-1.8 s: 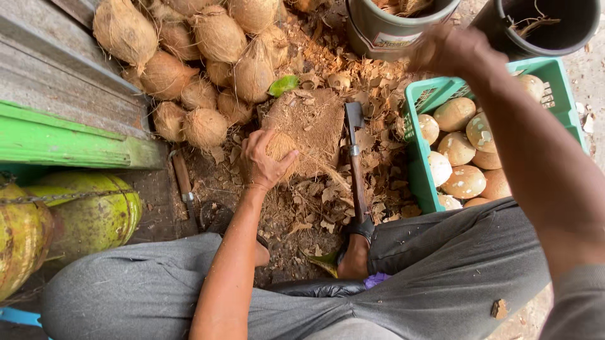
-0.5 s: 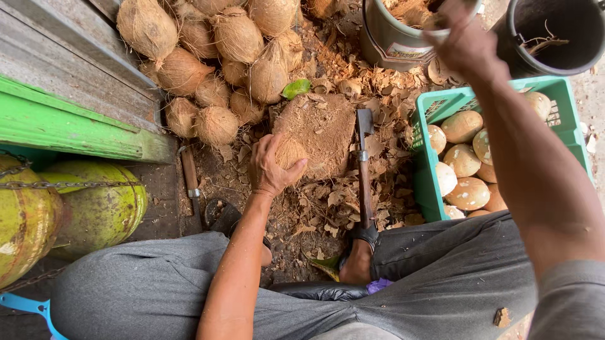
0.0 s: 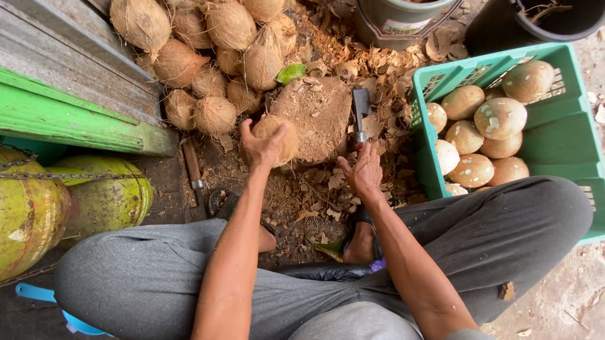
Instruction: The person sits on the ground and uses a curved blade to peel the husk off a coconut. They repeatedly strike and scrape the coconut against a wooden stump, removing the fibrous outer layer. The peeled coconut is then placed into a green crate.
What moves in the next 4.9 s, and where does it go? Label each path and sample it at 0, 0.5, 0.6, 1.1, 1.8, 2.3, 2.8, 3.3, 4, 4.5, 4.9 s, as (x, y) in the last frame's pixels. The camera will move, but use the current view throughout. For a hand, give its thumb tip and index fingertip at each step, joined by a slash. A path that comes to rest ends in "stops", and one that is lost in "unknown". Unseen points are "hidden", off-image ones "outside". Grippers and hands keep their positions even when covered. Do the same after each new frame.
brown hairy coconut: (275, 140) (286, 136) (284, 134) (288, 131) (292, 128) (293, 125) (288, 124) (291, 125) (287, 127) (283, 133) (288, 128)
cleaver with long wooden handle: (360, 138) (367, 129) (366, 122) (338, 154) (348, 151) (330, 145) (330, 146) (329, 144) (326, 151) (367, 135) (360, 135)
left hand: (289, 127)/(254, 116) (288, 117)/(267, 109) (281, 114)/(267, 113) (275, 104)/(276, 112) (279, 100)/(279, 106) (280, 102)/(280, 110) (275, 100)/(274, 107) (276, 97)/(268, 105) (278, 100)/(260, 110) (273, 104)/(271, 119) (272, 102)/(274, 118)
right hand: (343, 157)/(364, 148) (358, 151)/(366, 145) (356, 145)/(361, 142) (330, 168)/(339, 179) (331, 158)/(334, 171) (321, 163)/(326, 174) (321, 162)/(332, 174) (323, 163)/(331, 175) (322, 167)/(328, 177) (347, 153)/(353, 158) (340, 150)/(344, 168)

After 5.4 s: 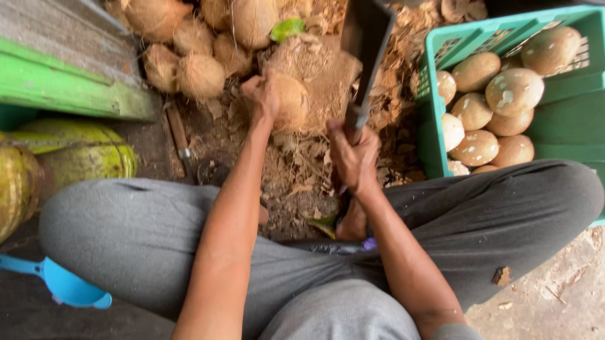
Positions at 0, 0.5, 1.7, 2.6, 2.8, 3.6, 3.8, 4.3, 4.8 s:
brown hairy coconut: (284, 103) (285, 106) (286, 106) (289, 104) (285, 113) (287, 117) (287, 117) (290, 103) (282, 102)
cleaver with long wooden handle: (356, 117) (326, 129) (356, 114) (348, 123) (333, 128) (345, 133) (334, 139) (337, 125) (332, 126)
left hand: (269, 72)/(273, 88) (273, 76)/(274, 94) (271, 79)/(273, 93) (281, 82)/(278, 91) (281, 82)/(277, 86) (279, 86)/(281, 97) (284, 84)/(280, 91) (289, 85)/(281, 87) (275, 75)/(280, 86)
right hand: (330, 132)/(336, 152) (321, 140)/(327, 152) (335, 130)/(338, 143) (329, 132)/(334, 144) (319, 143)/(325, 153) (327, 141)/(327, 153) (321, 146)/(327, 155) (324, 141)/(335, 153) (319, 141)/(330, 155)

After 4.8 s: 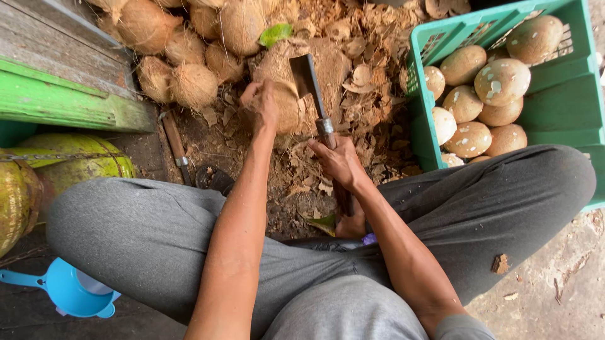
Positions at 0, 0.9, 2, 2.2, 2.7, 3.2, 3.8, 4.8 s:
cleaver with long wooden handle: (324, 127) (333, 126) (327, 125) (350, 113) (344, 127) (325, 129) (328, 126) (348, 117)
left hand: (267, 81)/(272, 92) (274, 83)/(272, 94) (276, 94)/(266, 90) (270, 87)/(271, 91) (267, 85)/(270, 92) (268, 83)/(269, 91) (267, 90)/(262, 95) (267, 83)/(270, 91)
right hand: (312, 142)/(325, 155) (321, 137)/(331, 154) (319, 140)/(326, 146) (329, 129)/(334, 141) (321, 133)/(320, 142) (314, 142)/(321, 155) (321, 140)/(328, 144) (323, 123)/(330, 145)

